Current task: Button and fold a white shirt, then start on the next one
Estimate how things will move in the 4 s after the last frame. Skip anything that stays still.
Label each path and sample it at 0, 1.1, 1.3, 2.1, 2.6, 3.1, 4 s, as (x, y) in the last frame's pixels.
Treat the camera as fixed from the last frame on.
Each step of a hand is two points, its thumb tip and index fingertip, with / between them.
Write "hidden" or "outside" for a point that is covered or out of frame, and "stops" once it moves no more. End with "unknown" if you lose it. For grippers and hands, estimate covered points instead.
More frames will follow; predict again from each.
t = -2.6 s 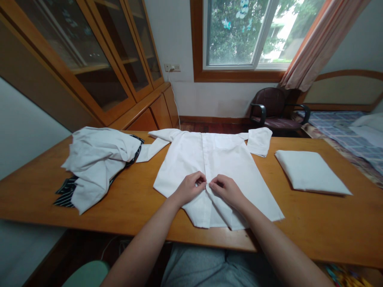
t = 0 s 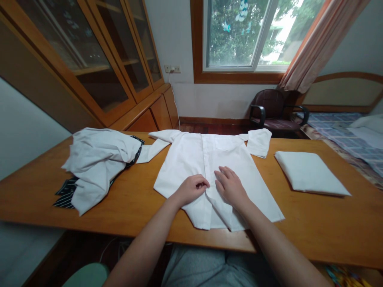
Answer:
white button-up shirt: (208, 167) (206, 197) (208, 197) (212, 194) stops
left hand: (204, 187)/(209, 188) (198, 254)/(208, 258) (202, 232)/(208, 231) (158, 158)/(153, 147) (133, 136)/(132, 124) (175, 151)/(181, 150) (180, 176)/(183, 172)
right hand: (218, 181)/(215, 173) (214, 168)/(214, 158) (217, 169)/(217, 159) (222, 164)/(222, 156) stops

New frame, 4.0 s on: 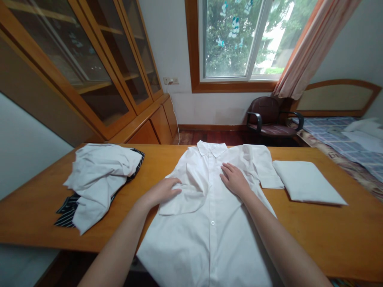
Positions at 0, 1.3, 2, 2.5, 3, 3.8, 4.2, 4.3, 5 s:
white button-up shirt: (212, 205) (211, 208) (211, 208) (202, 204) (199, 205) (198, 203) (198, 201) (197, 200) (197, 197)
left hand: (180, 190)/(183, 185) (182, 171)/(184, 169) (181, 176)/(183, 170) (167, 169)/(169, 163) (165, 167)/(168, 163) (219, 185)/(220, 186) (212, 174)/(209, 177) (211, 173)/(208, 175) (210, 175)/(209, 171)
right hand: (222, 175)/(220, 167) (230, 178)/(232, 180) (232, 195)/(234, 195) (231, 183)/(225, 174) (232, 188)/(226, 175) (226, 167)/(224, 164) (237, 173)/(233, 166) (235, 181)/(230, 170) (216, 171)/(218, 168)

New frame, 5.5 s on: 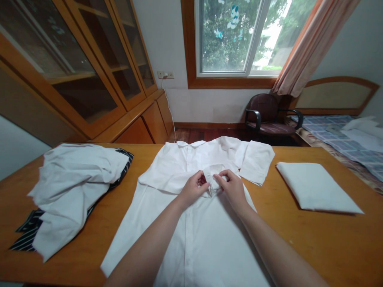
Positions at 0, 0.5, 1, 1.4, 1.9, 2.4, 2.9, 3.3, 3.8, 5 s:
left hand: (210, 184)/(210, 179) (210, 184)/(209, 184) (210, 182)/(208, 181) (210, 180)/(207, 180) (211, 183)/(211, 184) (209, 179)/(210, 186) (209, 177)/(207, 182) (209, 177)/(206, 182) (209, 177)/(206, 181) (210, 180)/(207, 181)
right hand: (215, 174)/(219, 178) (221, 177)/(216, 177) (218, 179)/(219, 169) (213, 181)/(217, 182) (214, 181)/(215, 184) (214, 181)/(212, 181) (215, 181)/(213, 176) (214, 180)/(214, 178) (215, 180)/(212, 178) (215, 180)/(211, 180)

